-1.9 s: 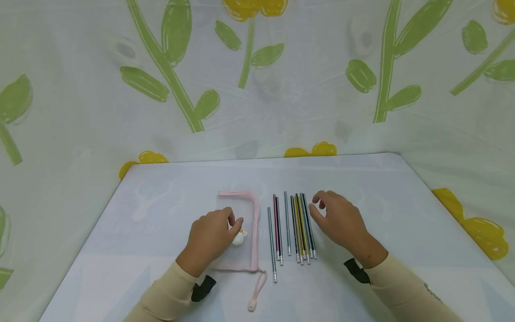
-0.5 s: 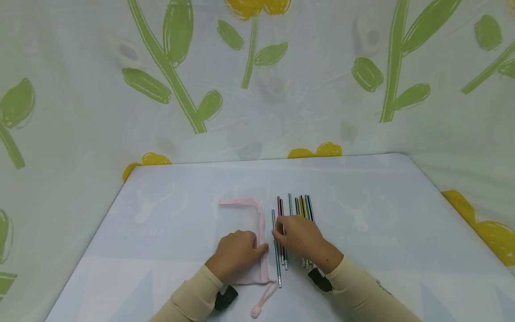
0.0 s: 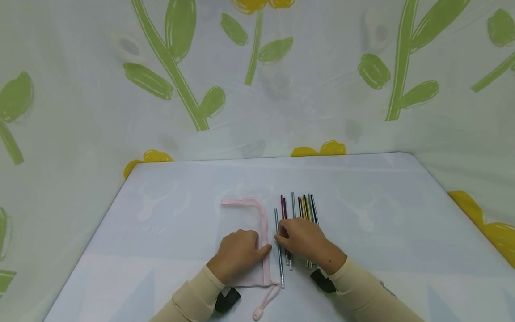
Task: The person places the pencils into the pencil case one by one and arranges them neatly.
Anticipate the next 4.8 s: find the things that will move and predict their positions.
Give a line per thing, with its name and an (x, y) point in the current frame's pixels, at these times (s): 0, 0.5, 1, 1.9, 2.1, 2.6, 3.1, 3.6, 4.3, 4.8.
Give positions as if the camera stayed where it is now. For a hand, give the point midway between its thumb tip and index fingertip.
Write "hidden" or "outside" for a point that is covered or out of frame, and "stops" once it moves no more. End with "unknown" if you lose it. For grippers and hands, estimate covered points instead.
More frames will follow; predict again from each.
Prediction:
translucent mesh pencil case with pink zipper: (244, 235) (244, 235) (244, 236) (243, 237) (248, 238) (249, 237) (254, 242) stops
teal striped pencil: (279, 248) (279, 248) (279, 248) (280, 250) (282, 250) (286, 241) (286, 225) (281, 222) (268, 232) (264, 240)
right hand: (277, 241) (279, 242) (279, 244) (280, 247) (281, 247) (285, 239) (286, 224) (282, 220) (268, 229) (267, 237)

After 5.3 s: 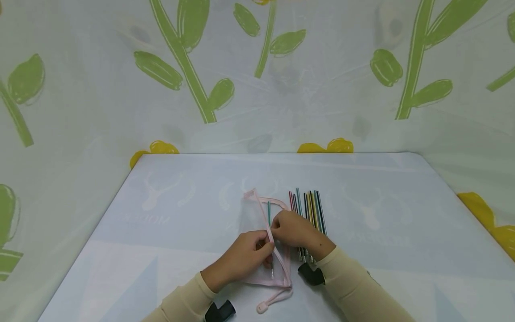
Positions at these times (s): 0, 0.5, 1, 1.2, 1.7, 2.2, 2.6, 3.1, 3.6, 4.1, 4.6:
red striped pencil: (295, 225) (295, 225) (295, 225) (295, 225) (295, 225) (295, 225) (295, 226) (294, 227) (294, 227) (293, 224) (289, 215)
right hand: (271, 236) (271, 237) (276, 222) (282, 217) (292, 213) (292, 218) (293, 221) (293, 226) (293, 227) (292, 225) (289, 217)

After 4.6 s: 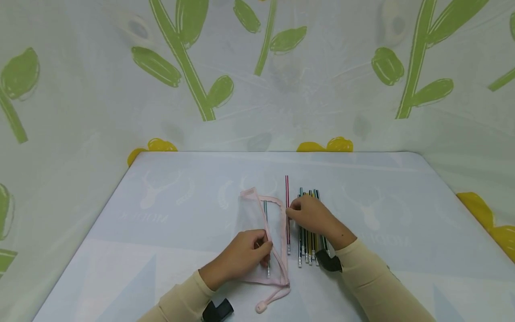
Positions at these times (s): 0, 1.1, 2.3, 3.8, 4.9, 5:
red striped pencil: (288, 215) (276, 225) (268, 237) stops
right hand: (288, 217) (274, 229) (269, 240) (285, 214) (293, 221) (294, 221)

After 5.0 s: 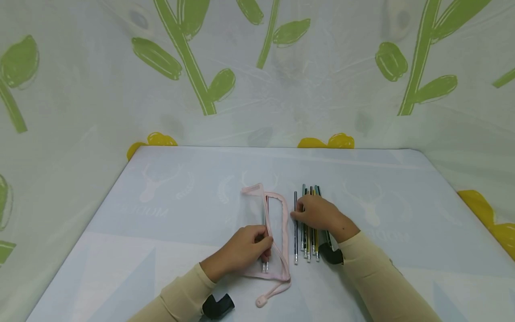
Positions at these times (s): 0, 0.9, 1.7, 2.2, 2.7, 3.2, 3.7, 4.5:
black and silver striped pencil: (296, 227) (297, 227) (296, 221) (295, 215) (293, 208) (289, 202) (284, 206) (277, 218)
right hand: (295, 217) (297, 220) (296, 214) (295, 209) (292, 201) (288, 196) (283, 200) (277, 216)

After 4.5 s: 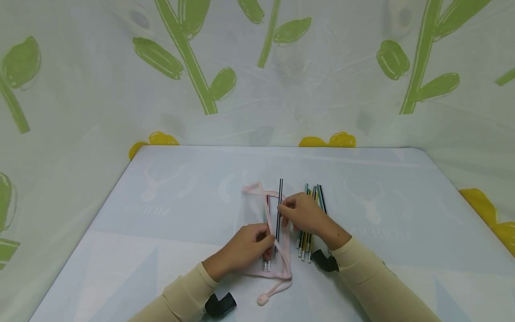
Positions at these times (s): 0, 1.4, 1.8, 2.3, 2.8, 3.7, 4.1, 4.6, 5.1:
black and silver striped pencil: (278, 217) (276, 233) (275, 233) stops
right hand: (279, 215) (275, 228) (274, 229) (272, 230) (273, 228) (302, 218) (313, 213) (324, 212) (329, 212)

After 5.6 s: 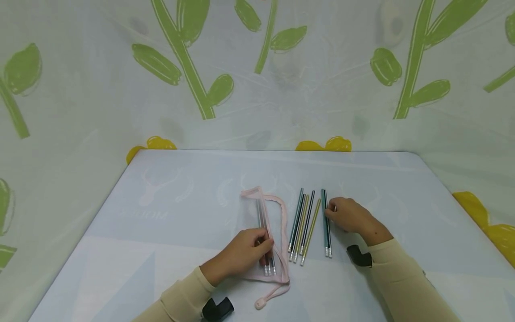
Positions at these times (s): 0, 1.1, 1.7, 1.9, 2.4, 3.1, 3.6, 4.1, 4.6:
dark navy pencil: (328, 224) (329, 225) (331, 222) (330, 220) (317, 215) (296, 211) (282, 216) (277, 222) (277, 231)
right hand: (326, 216) (328, 220) (329, 218) (328, 215) (316, 209) (295, 207) (282, 213) (278, 221) (277, 227)

